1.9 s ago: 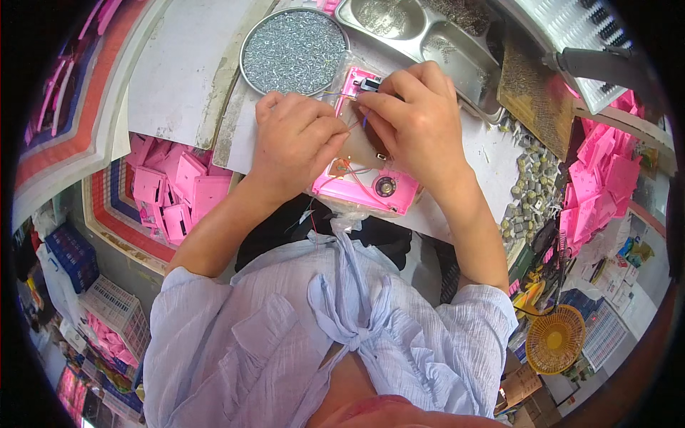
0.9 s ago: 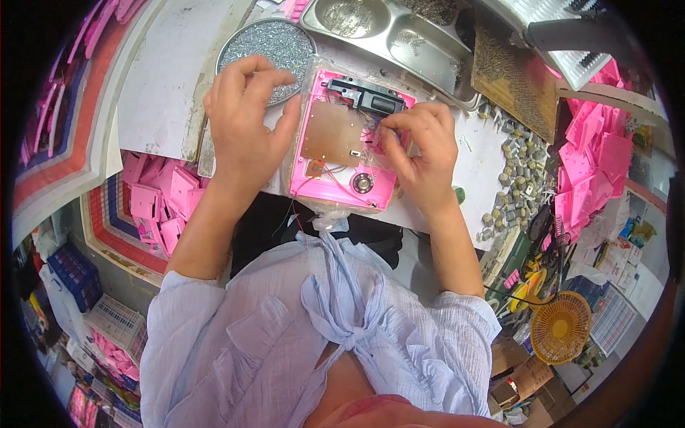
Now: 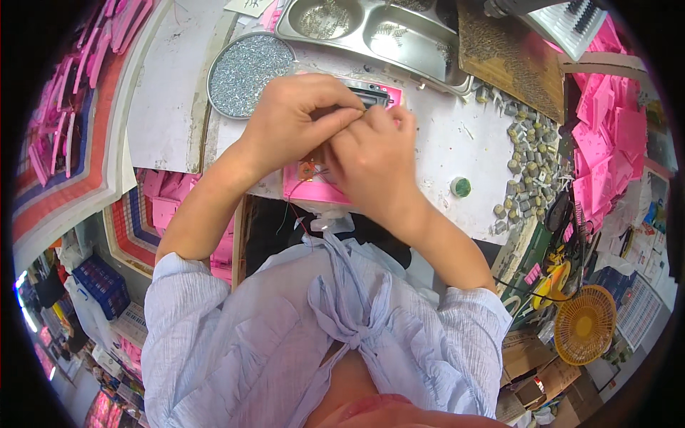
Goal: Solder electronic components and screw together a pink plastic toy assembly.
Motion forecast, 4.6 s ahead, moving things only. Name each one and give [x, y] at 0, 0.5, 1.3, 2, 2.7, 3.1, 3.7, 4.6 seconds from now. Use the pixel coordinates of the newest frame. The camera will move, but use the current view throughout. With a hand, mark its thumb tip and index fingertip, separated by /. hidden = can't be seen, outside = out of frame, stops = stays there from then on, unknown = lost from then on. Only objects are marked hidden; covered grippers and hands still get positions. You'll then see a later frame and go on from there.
black soldering iron: [579, 240] [579, 240] [579, 240] [579, 240] [574, 274] [459, 210] [442, 195] [446, 196]
left hand: [351, 113]/[353, 104] [364, 120]/[364, 114] [340, 119]/[337, 118] [348, 138]/[343, 134] [359, 130]/[354, 124] [365, 136]/[360, 128] [362, 142]/[361, 133] [360, 142]/[359, 132]
right hand: [332, 148]/[337, 144] [387, 128]/[393, 114] [362, 130]/[367, 124] [579, 253]/[577, 248] [570, 291]/[571, 283] [444, 208]/[462, 193] [422, 196]/[438, 181] [426, 200]/[443, 185]

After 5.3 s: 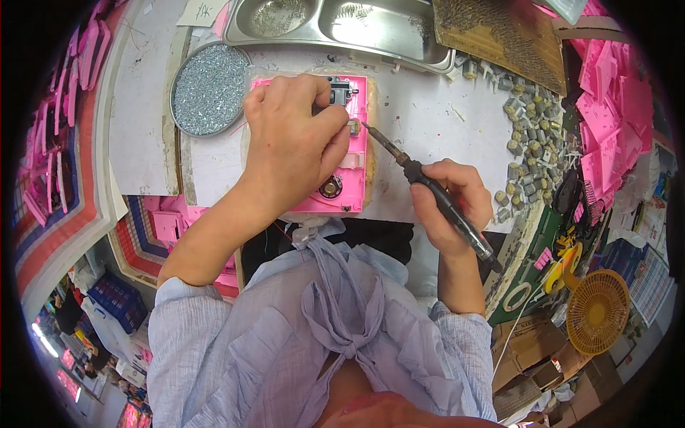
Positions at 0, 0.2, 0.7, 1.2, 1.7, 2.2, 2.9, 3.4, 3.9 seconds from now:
black soldering iron: [427, 185] [425, 183] [422, 182] [424, 185] [427, 186] [441, 189] [445, 186] [443, 176] [387, 118]
left hand: [342, 132]/[338, 122] [340, 130]/[336, 124] [341, 131]/[338, 123] [343, 130]/[338, 125] [345, 129]/[339, 124] [343, 128]/[338, 122] [292, 142]/[270, 96] [277, 131]/[272, 122] [306, 113]/[308, 106]
right hand: [406, 187]/[425, 168] [404, 185]/[422, 167] [399, 185]/[418, 165] [401, 186]/[419, 168] [405, 188]/[423, 169] [419, 188]/[439, 170] [428, 186]/[448, 170] [427, 172]/[449, 157] [352, 136]/[360, 80]

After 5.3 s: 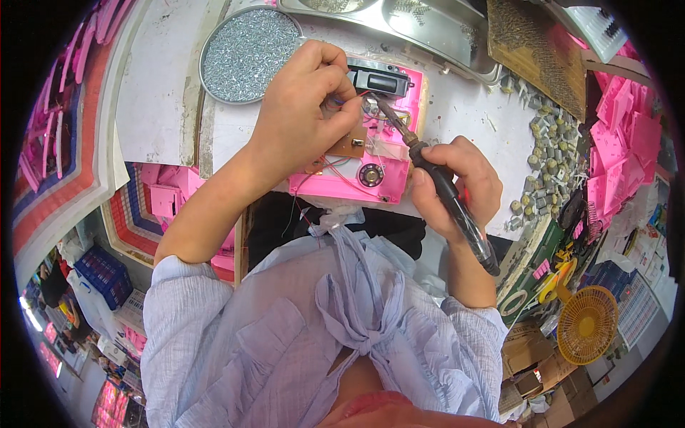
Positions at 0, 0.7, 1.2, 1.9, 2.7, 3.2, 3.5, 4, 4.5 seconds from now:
black soldering iron: [431, 171] [431, 169] [430, 168] [433, 169] [429, 162] [429, 162] [434, 167] [442, 177] [453, 185]
left hand: [352, 103]/[344, 96] [352, 105]/[346, 97] [352, 103]/[344, 97] [354, 103]/[344, 93] [354, 98]/[346, 91] [355, 100]/[346, 91] [356, 99]/[346, 89] [351, 97]/[343, 90] [344, 99]/[344, 81]
right hand: [414, 167]/[430, 149] [412, 165]/[427, 148] [412, 163]/[424, 147] [418, 165]/[427, 148] [412, 158]/[424, 141] [411, 158]/[420, 141] [414, 164]/[430, 146] [424, 174]/[441, 155] [434, 179]/[454, 162]

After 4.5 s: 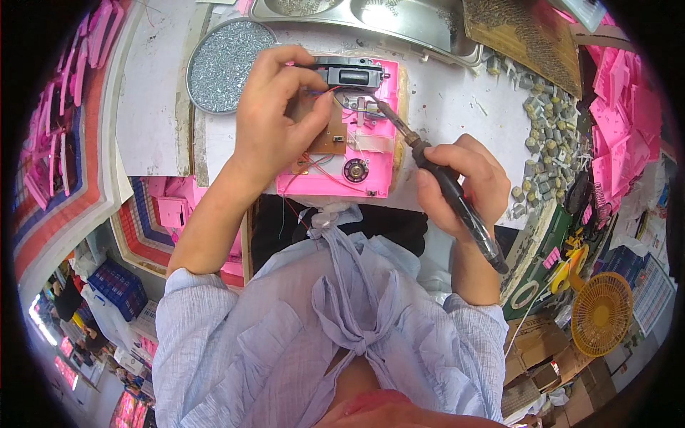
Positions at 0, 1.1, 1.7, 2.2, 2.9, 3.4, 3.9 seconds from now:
black soldering iron: [437, 172] [444, 213] [435, 214] [448, 211] [452, 210] [451, 208] [439, 211]
left hand: [323, 98]/[318, 81] [352, 160]/[353, 151] [348, 159]/[354, 151] unknown
right hand: [418, 169]/[434, 149] [430, 216]/[437, 198] [416, 213]/[420, 197] [432, 213]/[441, 190] [437, 214]/[446, 191] [435, 210]/[445, 189] [422, 212]/[429, 195]

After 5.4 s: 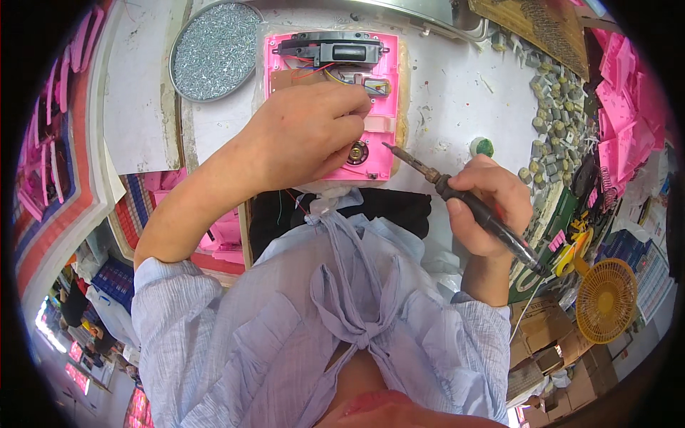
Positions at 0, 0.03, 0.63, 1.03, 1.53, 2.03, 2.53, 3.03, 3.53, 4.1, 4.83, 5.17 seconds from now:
black soldering iron: [462, 199] [463, 199] [540, 221] [615, 255] [605, 219] stops
pink plastic back cover: hidden hidden hidden hidden hidden hidden hidden hidden hidden hidden [451, 48] [371, 20]
left hand: [344, 139]/[344, 131] [344, 139]/[344, 131] [307, 154]/[335, 132] [290, 137]/[318, 123] [304, 146]/[330, 128] [344, 101]/[353, 87] [352, 102]/[364, 81] [351, 96]/[358, 81] [369, 74]/[385, 52] [374, 67]/[391, 50] [337, 86]/[371, 29] [323, 80]/[365, 23]
right hand: [447, 200]/[454, 178] [448, 200]/[456, 178] [538, 225]/[548, 207] [613, 249]/[615, 248] [601, 218]/[596, 212] [390, 89]/[406, 92] [389, 91]/[405, 98] [378, 101]/[385, 102] [567, 53]/[569, 47] [644, 111]/[649, 117] [442, 149]/[470, 102] [373, 125]/[395, 53]

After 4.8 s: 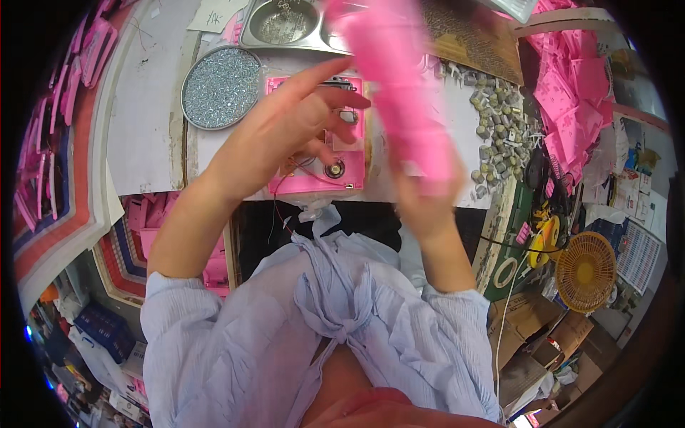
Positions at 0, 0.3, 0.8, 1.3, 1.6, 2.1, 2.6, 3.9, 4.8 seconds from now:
pink plastic back cover: [398, 80] [345, 66] [353, 75] [319, 129] [318, 129] [311, 128] [309, 131] [315, 134] [315, 134]
left hand: [329, 107]/[345, 72] [320, 105]/[342, 69] [304, 108]/[327, 69] [286, 172]/[270, 106] [285, 173]/[267, 113] [277, 162]/[256, 116] [271, 167]/[257, 124] [218, 88]/[209, 95] [281, 92]/[265, 93]
right hand: [399, 152]/[413, 114] [349, 140]/[361, 88] [417, 120]/[423, 79] [358, 167]/[364, 128] [355, 169]/[369, 128] [350, 172]/[360, 124] [346, 173]/[357, 125] [231, 66]/[238, 64] [356, 81]/[357, 73]

